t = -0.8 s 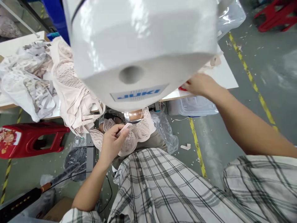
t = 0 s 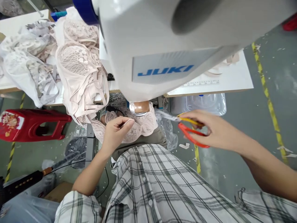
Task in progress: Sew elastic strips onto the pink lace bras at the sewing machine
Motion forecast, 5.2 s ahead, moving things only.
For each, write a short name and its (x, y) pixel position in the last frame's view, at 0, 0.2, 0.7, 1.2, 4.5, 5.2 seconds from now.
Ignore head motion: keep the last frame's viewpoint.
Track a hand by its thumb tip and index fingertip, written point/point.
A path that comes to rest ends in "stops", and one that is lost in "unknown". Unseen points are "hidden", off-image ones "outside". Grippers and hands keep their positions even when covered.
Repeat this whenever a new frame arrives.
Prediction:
red and yellow scissors: (187, 126) (161, 131) (156, 132) (158, 131) (202, 76) (202, 76)
pink lace bra: (132, 129) (135, 131) (135, 134) (136, 135) (166, 122) (143, 126)
left hand: (133, 121)/(133, 124) (135, 124)/(135, 126) (134, 124)/(134, 128) (135, 126)/(134, 130) (149, 114)/(152, 105) (139, 115)/(143, 110)
right hand: (186, 130)/(179, 118) (165, 139)/(157, 126) (161, 138)/(149, 125) (158, 135)/(150, 126) (184, 89)/(169, 97) unknown

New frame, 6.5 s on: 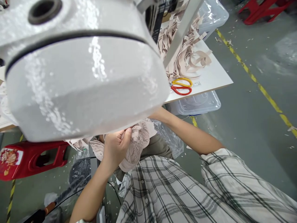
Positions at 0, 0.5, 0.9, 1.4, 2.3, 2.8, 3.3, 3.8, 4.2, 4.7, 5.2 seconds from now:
pink lace bra: (135, 142) (135, 140) (133, 140) (130, 140) (135, 131) (137, 130) (140, 130) (140, 129) (141, 130) (138, 131) (133, 134)
left hand: (130, 129)/(134, 126) (128, 132)/(131, 128) (124, 132)/(128, 128) (121, 133)/(125, 128) (143, 139)/(137, 125) (140, 136)/(136, 123) (139, 135)/(136, 123) (139, 135)/(136, 123) (139, 137)/(136, 124) (128, 135)/(124, 125) (120, 125)/(121, 128)
right hand: (131, 108)/(130, 109) (130, 106)/(130, 107) (129, 107)/(128, 106) (127, 108)/(127, 107) (130, 107)/(128, 106) (130, 106)/(126, 102) (131, 105)/(128, 103) (131, 105)/(130, 104) (132, 105)/(130, 103) (132, 105)/(130, 103) (129, 105)/(127, 103)

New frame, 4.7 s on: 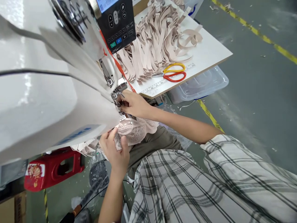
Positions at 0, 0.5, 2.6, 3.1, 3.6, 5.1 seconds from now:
pink lace bra: (133, 130) (130, 134) (135, 141) (145, 142) (143, 148) (147, 150)
pink elastic strip: hidden hidden (164, 118) (142, 137) (141, 145) (137, 147)
left hand: (123, 136)/(116, 128) (114, 128)/(117, 131) (121, 142)/(119, 141) (136, 145)/(138, 138) (138, 146)/(139, 149) (134, 148)/(136, 149)
right hand: (121, 107)/(119, 105) (119, 107)/(116, 106) (224, 80)/(227, 82) (148, 136)/(149, 133) (141, 147)/(141, 143) (140, 153)/(143, 156)

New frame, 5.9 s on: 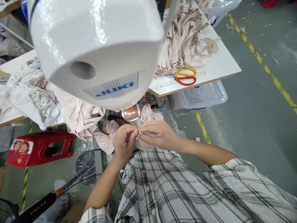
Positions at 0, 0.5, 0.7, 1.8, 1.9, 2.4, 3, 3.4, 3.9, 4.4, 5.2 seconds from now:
pink lace bra: (142, 141) (143, 137) (143, 137) (138, 128) (138, 127) (135, 128) (136, 128) (141, 124) (142, 124) (141, 122) (139, 122)
pink elastic strip: (138, 132) (141, 124) (141, 124) (131, 114) (130, 113) (130, 112) (135, 112) hidden hidden hidden hidden
left hand: (136, 131)/(137, 131) (138, 132)/(141, 130) (139, 130)/(141, 129) (129, 121)/(129, 117) (125, 122)/(130, 117) (121, 122)/(129, 115) (123, 122)/(131, 115) (127, 120)/(131, 114) (128, 121)/(131, 113) (128, 120)/(131, 115) (125, 126)/(123, 123)
right hand: (141, 135)/(136, 137) (143, 122)/(143, 126) (144, 126)/(143, 129) (136, 115)/(137, 117) (135, 112)/(138, 116) (137, 115)/(131, 112) (140, 116)/(136, 106) (137, 105)/(128, 101) (136, 103)/(127, 100) (136, 104)/(127, 99) (141, 113)/(142, 113)

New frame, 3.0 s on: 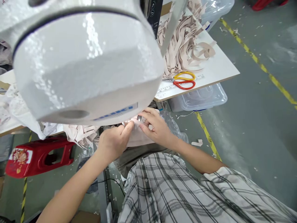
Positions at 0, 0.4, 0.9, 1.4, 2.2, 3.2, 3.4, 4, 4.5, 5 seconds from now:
red and yellow scissors: (181, 81) (181, 81) (181, 81) (181, 81) (181, 81) (181, 81) (181, 81) (181, 81) (180, 83) (183, 100)
pink lace bra: (137, 135) (141, 129) (142, 129) (142, 128) (137, 132) (124, 150) (127, 149) (134, 143) (144, 137) (140, 141)
pink elastic strip: (135, 121) hidden hidden hidden hidden (122, 138) (123, 140) (129, 134) (134, 136) (133, 138)
left hand: (124, 131)/(131, 123) (128, 130)/(131, 123) (129, 131)/(132, 122) (128, 130)/(131, 124) (126, 136)/(123, 133) (118, 141)/(123, 142) (119, 141)/(122, 138) (126, 136)/(129, 139) (134, 132)/(135, 136) (130, 132)/(133, 134)
right hand: (140, 125)/(136, 115) (137, 114)/(128, 110) (136, 112)/(126, 109) (137, 113)/(127, 108) (142, 122)/(142, 122) (124, 145)/(124, 145) (126, 143)/(124, 138) (130, 138)/(128, 138) (184, 81)/(178, 72) (184, 105)/(181, 97)

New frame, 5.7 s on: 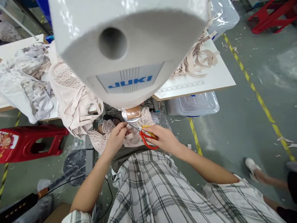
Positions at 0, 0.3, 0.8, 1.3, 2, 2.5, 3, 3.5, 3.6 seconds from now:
red and yellow scissors: (145, 134) (148, 138) (144, 135) (175, 100) (184, 78) stops
pink lace bra: (132, 135) (132, 135) (132, 136) (135, 134) (143, 144) (142, 121) stops
pink elastic strip: (128, 128) (128, 128) (127, 129) (124, 128) (148, 125) hidden hidden hidden hidden
left hand: (127, 126)/(131, 130) (128, 123)/(128, 130) (128, 125)/(128, 130) (120, 127)/(123, 125) (143, 130)/(140, 141) (132, 120)/(133, 114) (130, 116)/(131, 114) (129, 116)/(130, 116) (129, 116)/(129, 116)
right hand: (148, 137)/(143, 130) (150, 145)/(146, 132) (146, 139)/(141, 131) (174, 104)/(175, 97) (151, 127)/(139, 126) (137, 99)/(138, 98) (133, 94)/(133, 94) stops

